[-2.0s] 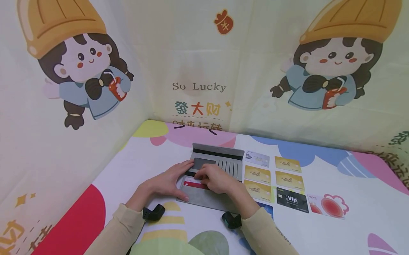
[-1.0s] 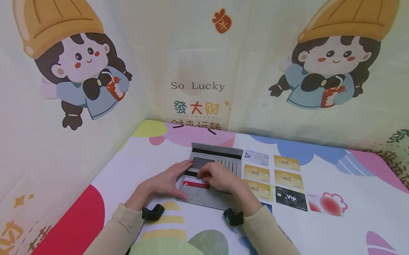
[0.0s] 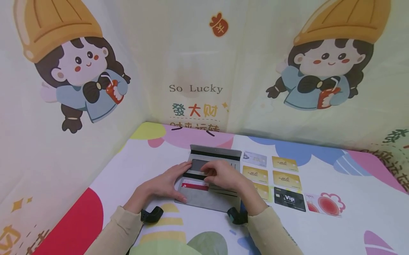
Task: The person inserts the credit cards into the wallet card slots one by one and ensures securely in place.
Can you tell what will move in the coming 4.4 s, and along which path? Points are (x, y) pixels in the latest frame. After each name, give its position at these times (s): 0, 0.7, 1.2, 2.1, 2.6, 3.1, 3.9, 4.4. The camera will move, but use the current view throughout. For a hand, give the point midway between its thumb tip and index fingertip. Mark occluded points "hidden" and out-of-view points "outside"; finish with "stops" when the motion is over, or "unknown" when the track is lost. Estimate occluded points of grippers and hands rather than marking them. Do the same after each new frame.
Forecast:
right hand: (201, 178) (213, 179) (227, 186) (245, 202) (249, 212) (251, 214) (255, 207) (254, 204)

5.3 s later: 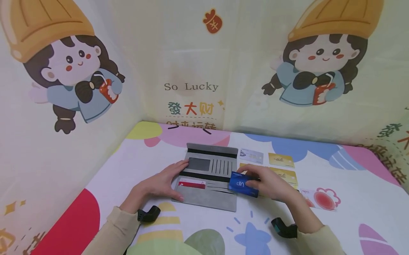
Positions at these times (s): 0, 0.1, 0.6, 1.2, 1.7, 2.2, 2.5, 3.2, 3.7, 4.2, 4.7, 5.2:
blue VIP card: (244, 184) (241, 182) (229, 175) (217, 171) (208, 170) (200, 168) (197, 168) (194, 171) (193, 173) (193, 174) stops
right hand: (242, 179) (239, 177) (228, 171) (216, 166) (207, 166) (198, 164) (196, 164) (192, 167) (191, 171) (191, 173) stops

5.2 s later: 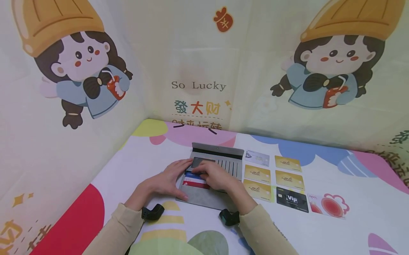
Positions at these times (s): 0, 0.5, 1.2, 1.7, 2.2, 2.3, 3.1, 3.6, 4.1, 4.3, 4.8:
right hand: (195, 176) (194, 177) (194, 177) (198, 175) (199, 173) (199, 172) (214, 168) (233, 173) (246, 178) (249, 181) (254, 189)

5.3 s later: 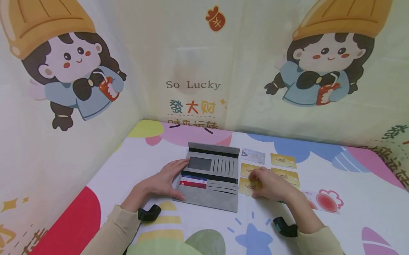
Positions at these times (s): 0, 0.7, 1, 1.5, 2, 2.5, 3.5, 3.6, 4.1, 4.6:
gold card: (252, 188) (252, 186) (252, 182) (241, 179) (229, 178) (223, 182) (222, 185) stops
right hand: (251, 190) (251, 183) (251, 179) (240, 174) (228, 173) (221, 178) (220, 183) (220, 183) (222, 185) (220, 188)

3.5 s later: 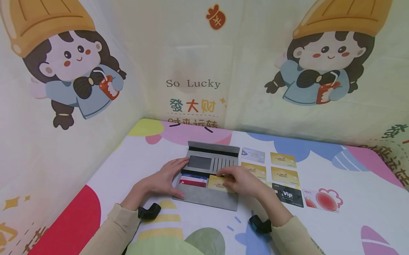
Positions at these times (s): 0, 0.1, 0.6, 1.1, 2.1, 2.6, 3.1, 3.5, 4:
right hand: (219, 181) (219, 182) (221, 183) (220, 187) (219, 189) (219, 189) (218, 190) (218, 190) (222, 185)

